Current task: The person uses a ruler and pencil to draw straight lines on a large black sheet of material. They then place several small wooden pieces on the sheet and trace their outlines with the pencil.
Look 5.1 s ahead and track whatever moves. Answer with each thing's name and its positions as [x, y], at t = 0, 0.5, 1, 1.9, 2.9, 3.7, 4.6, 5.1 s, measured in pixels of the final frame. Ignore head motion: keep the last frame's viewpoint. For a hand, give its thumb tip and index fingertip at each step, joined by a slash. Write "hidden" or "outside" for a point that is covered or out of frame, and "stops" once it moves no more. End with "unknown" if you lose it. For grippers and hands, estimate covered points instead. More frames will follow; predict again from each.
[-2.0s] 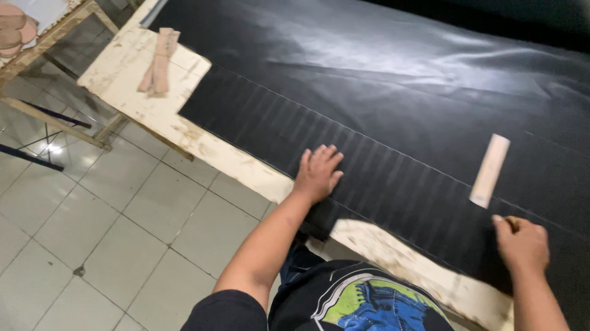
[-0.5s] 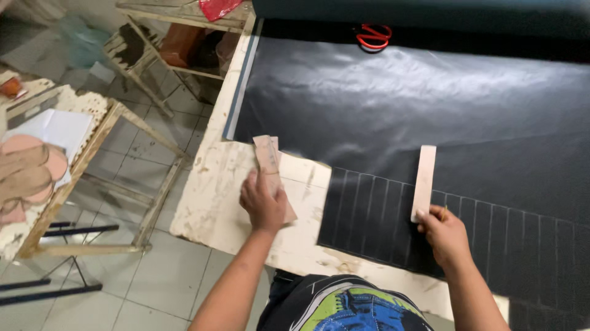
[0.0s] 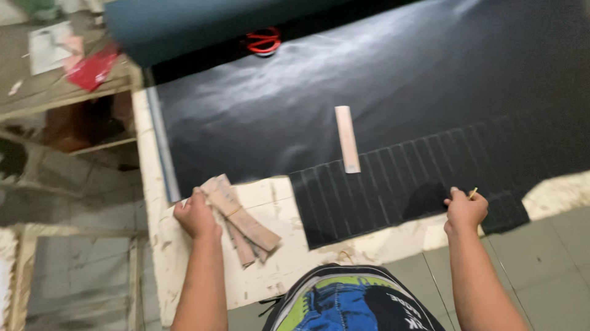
bundle of tan pattern templates: [235, 219] [235, 219] [235, 219] [235, 219] [235, 219] [235, 219] [253, 252] [245, 216]
straight tan strip template: [348, 139] [348, 139] [348, 139] [348, 139] [348, 139] [348, 139] [348, 139] [344, 196]
large black sheet of material: [350, 120] [362, 127] [363, 119] [377, 130] [402, 170] [387, 169] [369, 156] [369, 156]
thin yellowish pencil: [473, 193] [524, 197] [539, 205] [565, 219] [585, 273] [587, 272] [455, 240] [374, 221]
left hand: [197, 190]/[189, 197] [313, 204]/[296, 201] [315, 205]/[311, 215] [324, 232]/[315, 245] [338, 286]/[330, 298] [344, 289]/[334, 301] [255, 280]/[246, 279] [235, 253]/[224, 245]
right hand: [452, 186]/[462, 187] [500, 190]/[535, 199] [519, 188]/[529, 198] [535, 213]/[547, 223] [560, 268]/[579, 285] [557, 264]/[572, 276] [426, 245]/[431, 236] [357, 227]/[361, 217]

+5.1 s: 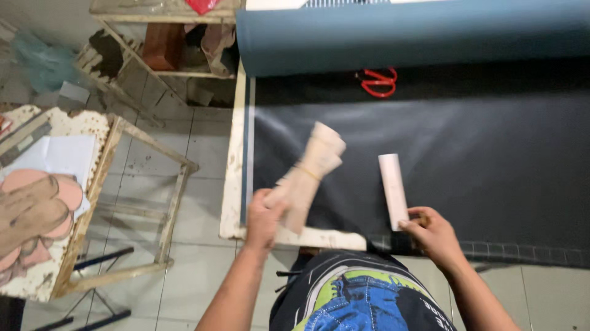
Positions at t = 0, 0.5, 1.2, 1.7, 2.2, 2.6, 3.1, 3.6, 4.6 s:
bundle of tan pattern templates: [309, 173] [330, 164] [334, 150] stops
straight tan strip template: [394, 191] [360, 162] stops
blue-gray roll of material: [415, 35] [415, 35] [369, 44] [375, 25] outside outside outside outside outside
red-handled scissors: [374, 82] [374, 82] [374, 82] [374, 82] [374, 82] [367, 79] [382, 2] [378, 0] [378, 0]
black patterned material scrap: [346, 3] [346, 3] outside hidden hidden hidden hidden hidden hidden
thin yellowish pencil: [423, 221] hidden hidden hidden outside [362, 87] [352, 20] [357, 68] [368, 180]
left hand: [287, 203]/[277, 193] [301, 168]/[290, 154] [277, 67]/[248, 52] [274, 33]/[254, 31] [308, 28]/[302, 5] [304, 10]/outside [291, 20]/outside [290, 83]/[279, 56] [275, 194]/[256, 180]
right hand: [405, 221]/[410, 214] [401, 46]/[407, 37] outside unknown

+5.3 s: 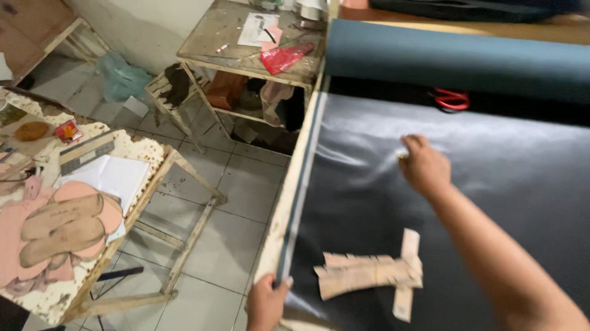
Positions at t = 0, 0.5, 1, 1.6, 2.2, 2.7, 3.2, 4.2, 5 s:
bundle of tan pattern templates: [371, 274] [371, 274] [371, 274] [364, 256] [359, 247] [353, 247] [326, 246] [324, 249] [337, 267]
large black sheet of material: [442, 216] hidden hidden [439, 213] [461, 228] [451, 244] stops
blue-gray roll of material: [461, 63] [405, 56] [407, 54] hidden hidden hidden hidden hidden hidden
thin yellowish pencil: [403, 156] [392, 77] [397, 73] [413, 274] [402, 290] [371, 297] [340, 305] hidden hidden
right hand: [402, 159]/[405, 140] [383, 85]/[416, 39] [389, 83]/[422, 38] [397, 274]/[406, 253] [385, 295]/[405, 268] [359, 292]/[366, 294] [321, 305]/[325, 301] [318, 295]/[321, 299] [331, 310]/[328, 303]

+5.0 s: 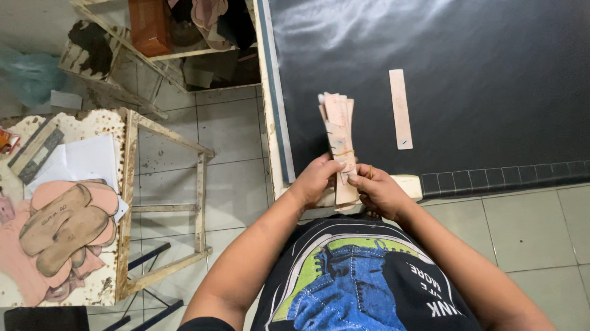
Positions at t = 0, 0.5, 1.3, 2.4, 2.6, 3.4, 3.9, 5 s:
bundle of tan pattern templates: [341, 149] [331, 132] [332, 125] [353, 96] [360, 96] [389, 106] [362, 74] [395, 69]
curved notched tan template: hidden hidden hidden [448, 121] [450, 125] [456, 84] stops
tapered curved tan template: hidden hidden hidden hidden hidden [392, 164] [442, 185] [453, 115]
left hand: [341, 160]/[347, 150] [338, 145]/[341, 137] [332, 137]/[336, 128] [355, 107]/[354, 95] [363, 108]/[362, 98] [386, 115]/[388, 109] [357, 83]/[362, 77] [387, 88]/[389, 81]
right hand: [352, 177]/[346, 175] [345, 181]/[352, 172] [370, 161]/[370, 159] [461, 163]/[464, 160] [464, 166]/[466, 162] [402, 181]/[403, 171] [461, 229]/[457, 213] [465, 222]/[467, 222]

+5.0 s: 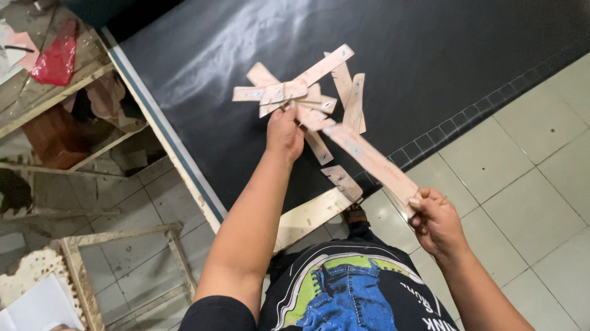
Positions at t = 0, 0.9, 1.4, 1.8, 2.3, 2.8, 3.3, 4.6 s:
bundle of tan pattern templates: [288, 93] [313, 87] stops
long notched tan template with red writing: [372, 164] [285, 172] [257, 166] [237, 179] [235, 182] [232, 185] [231, 188] [226, 193]
left hand: [293, 107]/[293, 99] [258, 174]/[264, 169] [241, 207]/[227, 190] [244, 208]/[229, 188] [249, 210]/[234, 188] stops
right hand: [413, 197]/[415, 196] [336, 182]/[335, 177] [289, 188]/[290, 183] [268, 198]/[266, 185] [271, 204]/[257, 182] [270, 209]/[257, 185] stops

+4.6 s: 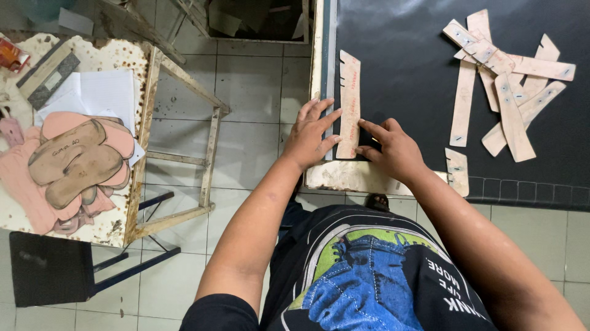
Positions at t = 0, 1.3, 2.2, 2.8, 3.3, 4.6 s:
long notched tan template with red writing: [349, 105] [321, 83] stops
thin yellowish pencil: [376, 141] hidden hidden hidden hidden [348, 73]
left hand: [338, 140]/[341, 112] [376, 174]/[376, 157] [368, 148]/[362, 129] [372, 165]/[374, 147] [372, 122]/[354, 105] [368, 110]/[347, 96]
right hand: [359, 151]/[362, 121] [336, 143]/[338, 140] [344, 96]/[346, 99] [343, 137]/[341, 135] [348, 73]/[350, 74] [349, 68]/[352, 68]

